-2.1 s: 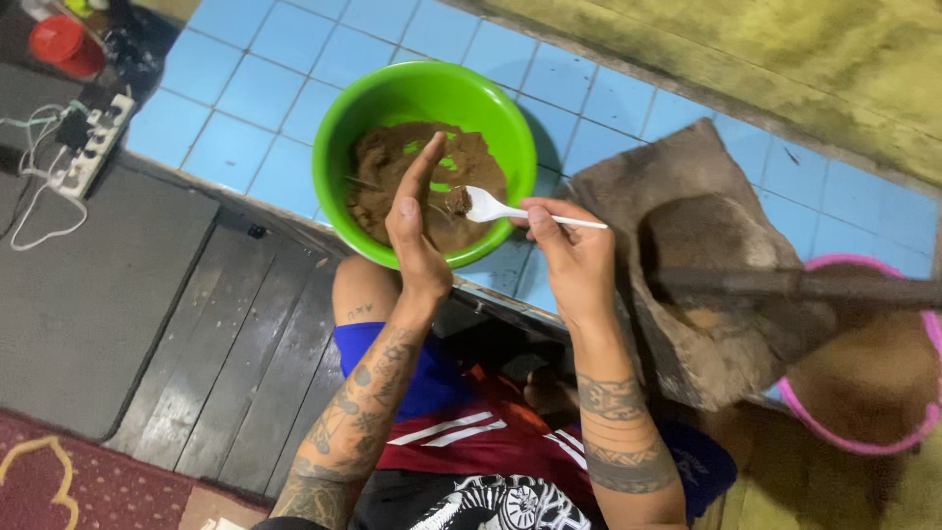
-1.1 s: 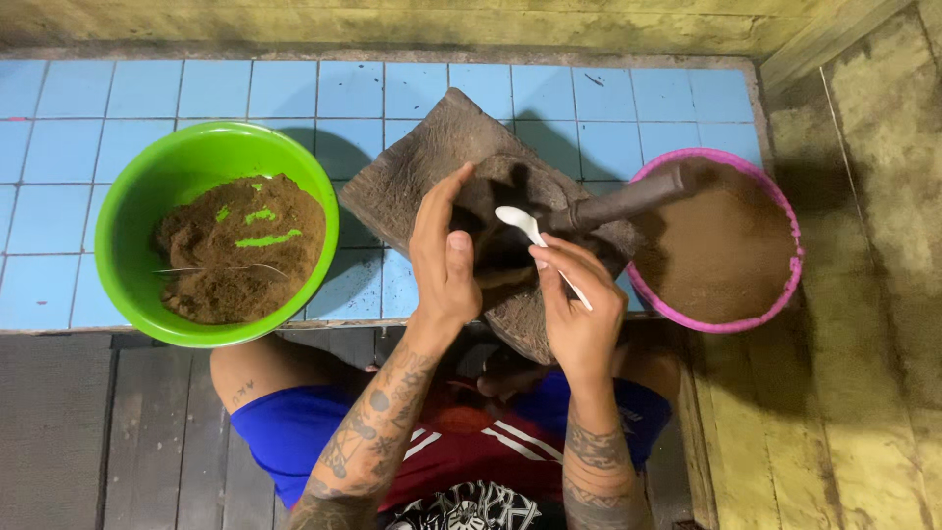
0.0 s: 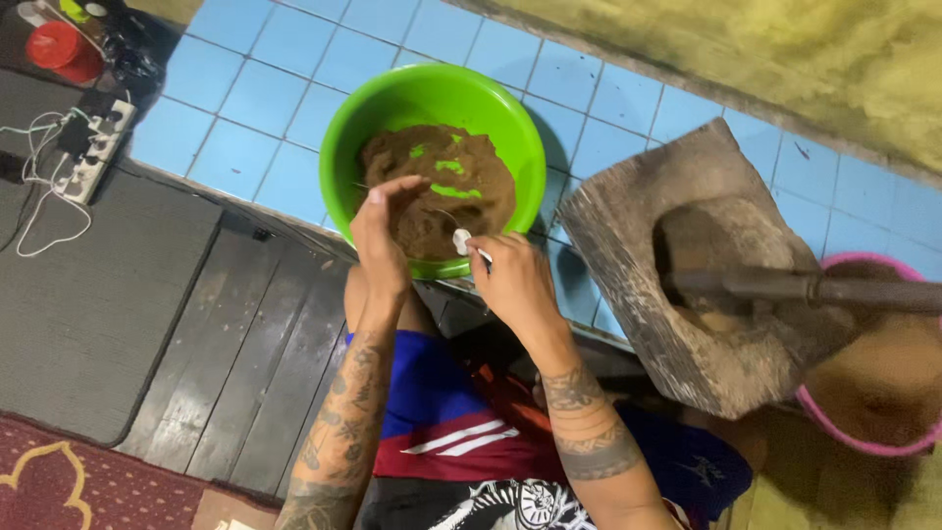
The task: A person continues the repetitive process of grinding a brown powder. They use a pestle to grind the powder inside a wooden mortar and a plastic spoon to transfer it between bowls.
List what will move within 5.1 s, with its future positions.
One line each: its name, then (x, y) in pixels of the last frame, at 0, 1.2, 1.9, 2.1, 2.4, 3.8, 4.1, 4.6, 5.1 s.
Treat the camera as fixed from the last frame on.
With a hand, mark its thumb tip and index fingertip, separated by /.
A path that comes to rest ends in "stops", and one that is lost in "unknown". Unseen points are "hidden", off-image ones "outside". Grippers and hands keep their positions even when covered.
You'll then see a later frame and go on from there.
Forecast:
white plastic spoon: (471, 246) (520, 241) (767, 303) (764, 301) (776, 301) (450, 244) (436, 235) (451, 236) (611, 255)
left hand: (372, 193)/(419, 179) (403, 225)/(411, 170) (723, 231)/(738, 179) (713, 232)/(728, 178) (721, 237)/(735, 185) (339, 210)/(394, 180) (338, 204)/(394, 176) (351, 214)/(348, 155) (496, 216)/(467, 148)
right hand: (472, 252)/(467, 247) (530, 244)/(524, 232) (778, 317)/(775, 299) (775, 317)/(772, 299) (769, 319)/(764, 302) (449, 245)/(447, 244) (435, 236)/(432, 232) (456, 237)/(443, 226) (619, 262)/(608, 239)

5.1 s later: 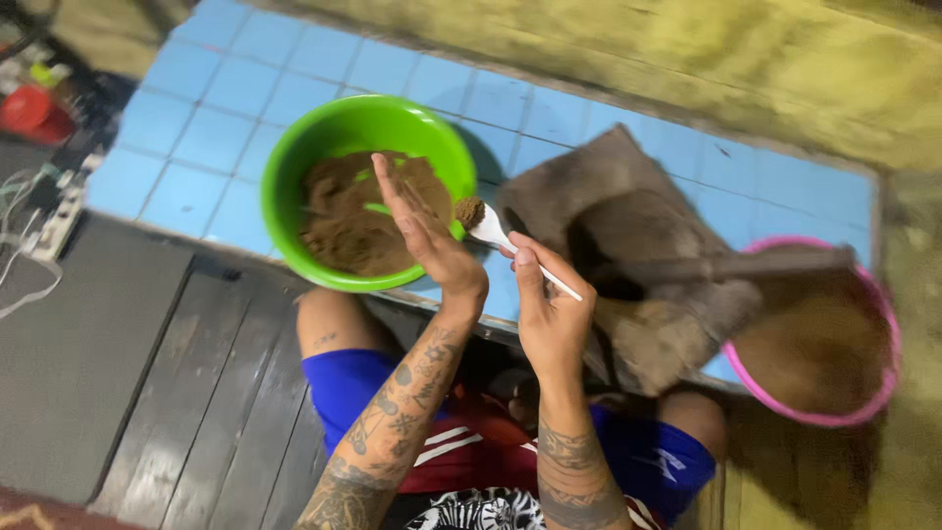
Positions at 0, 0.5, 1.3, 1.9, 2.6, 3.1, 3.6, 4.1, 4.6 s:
white plastic spoon: (514, 249) (668, 278) (672, 275) (402, 255) (375, 246) (420, 242) (667, 278) (641, 279) (672, 288)
left hand: (400, 222)/(373, 164) (570, 199)/(560, 143) (620, 201)/(642, 183) (292, 239)/(320, 210) (266, 227)/(290, 188) (313, 238)/(310, 188) (548, 233)/(572, 167) (619, 246)/(621, 179) (553, 229)/(610, 204)
right hand: (520, 254)/(511, 234) (667, 287)/(675, 262) (673, 296)/(681, 270) (407, 257)/(402, 247) (377, 247)/(367, 241) (427, 246)/(414, 230) (684, 294)/(672, 268) (641, 293)/(635, 273) (677, 299)/(673, 278)

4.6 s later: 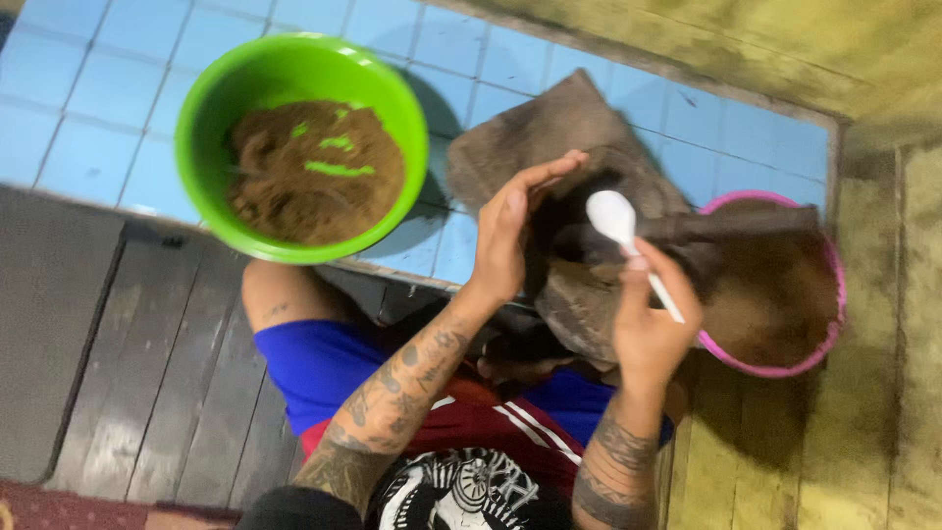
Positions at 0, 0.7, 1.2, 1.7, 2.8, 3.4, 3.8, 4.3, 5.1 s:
white plastic spoon: (633, 250) (340, 228) (310, 213) (367, 206) (603, 240) (604, 249) (611, 244) (358, 241) (326, 213)
left hand: (509, 192)/(571, 163) (222, 238)/(256, 183) (182, 229)/(212, 178) (239, 230)/(223, 160) (565, 237)/(560, 152) (521, 249)/(554, 160) (369, 270)/(424, 181) (196, 260)/(249, 184) (187, 222)/(216, 161)
right hand: (638, 262)/(635, 241) (342, 233)/(330, 226) (311, 216)/(299, 211) (372, 205)/(358, 191) (602, 253)/(592, 237) (600, 252)/(597, 252) (614, 254)/(604, 239) (359, 245)/(349, 231) (324, 210)/(314, 203)

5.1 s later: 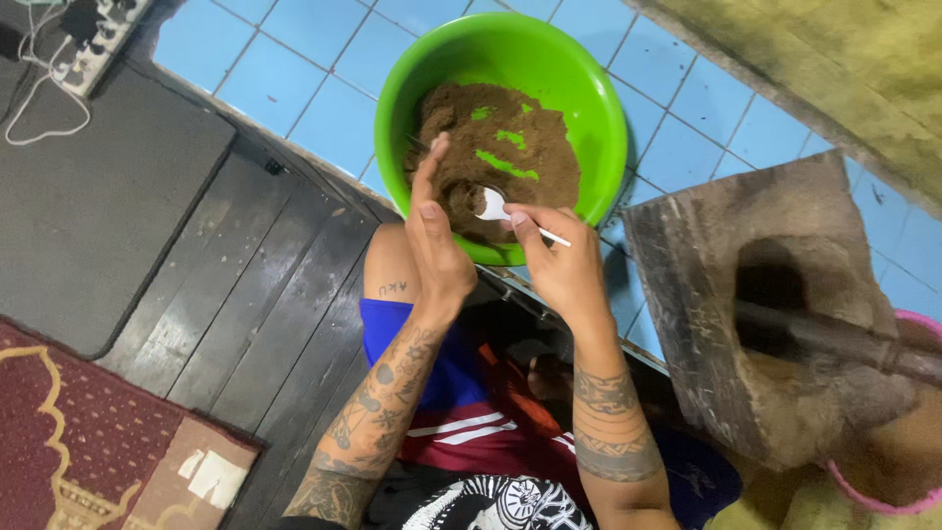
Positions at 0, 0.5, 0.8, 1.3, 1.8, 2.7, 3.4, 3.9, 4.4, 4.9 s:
white plastic spoon: (514, 218) (627, 257) (810, 343) (790, 356) (807, 359) (675, 316) (481, 213) (508, 214) (680, 281) (862, 376)
left hand: (418, 204)/(442, 141) (516, 248)/(503, 162) (731, 325)/(736, 201) (859, 361)/(864, 224) (815, 337)/(850, 216) (559, 245)/(592, 186) (396, 190)/(416, 144) (389, 211)/(422, 141) (540, 265)/(596, 172) (769, 330)/(826, 254)
right hand: (514, 216)/(503, 203) (634, 259)/(617, 239) (822, 356)/(803, 325) (773, 373)/(762, 361) (772, 367)/(778, 363) (700, 341)/(661, 308) (482, 213)/(469, 208) (521, 215)/(498, 200) (696, 292)/(673, 261) (867, 396)/(867, 363)

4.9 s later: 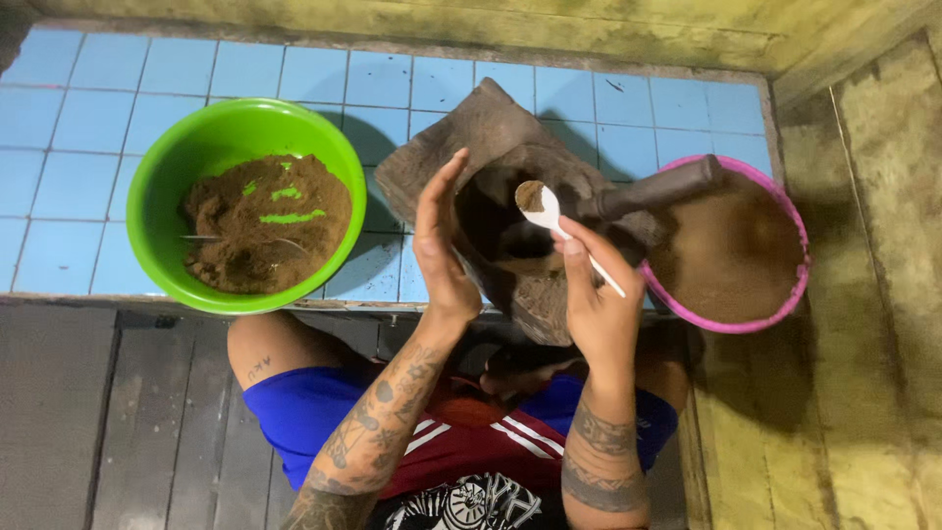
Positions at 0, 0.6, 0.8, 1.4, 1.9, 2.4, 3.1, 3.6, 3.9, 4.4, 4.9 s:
white plastic spoon: (564, 234) (563, 237) (560, 234) (325, 237) (286, 262) (268, 258) (353, 230) (541, 221) (536, 233) stops
left hand: (416, 240)/(457, 161) (475, 231)/(504, 167) (458, 256)/(495, 182) (214, 293)/(218, 214) (125, 311)/(145, 244) (126, 301)/(163, 238) (208, 263)/(246, 195) (409, 220)/(447, 154) (452, 205)/(465, 161) (437, 205)/(460, 163) (334, 245)/(368, 205)
right hand: (573, 247)/(563, 222) (566, 248)/(560, 226) (563, 243)/(553, 227) (329, 240)/(316, 233) (287, 263)/(287, 263) (270, 261)/(256, 260) (357, 227)/(347, 219) (549, 229)/(539, 213) (534, 242)/(522, 226) (507, 254)/(522, 231) (552, 252)/(537, 231)

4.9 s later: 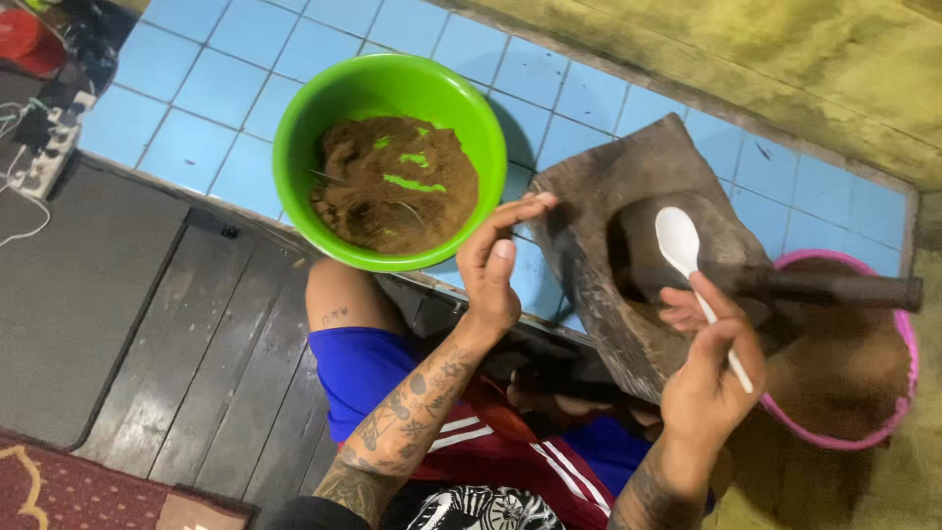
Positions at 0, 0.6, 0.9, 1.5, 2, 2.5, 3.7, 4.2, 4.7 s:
white plastic spoon: (699, 290) (417, 236) (395, 229) (447, 230) (723, 292) (686, 276) (708, 292) (449, 239) (387, 226)
left hand: (507, 242)/(541, 210) (298, 227)/(326, 179) (312, 221)/(331, 173) (324, 251)/(309, 173) (640, 260)/(651, 173) (692, 255)/(689, 187) (608, 347)/(625, 226) (292, 281)/(326, 185) (282, 247)/(334, 185)
right hand: (723, 319)/(693, 287) (418, 236)/(417, 235) (395, 229)/(389, 227) (459, 227)/(447, 217) (747, 309)/(736, 288) (686, 307)/(668, 275) (704, 313)/(707, 284) (448, 232)/(443, 231) (385, 224)/(381, 221)

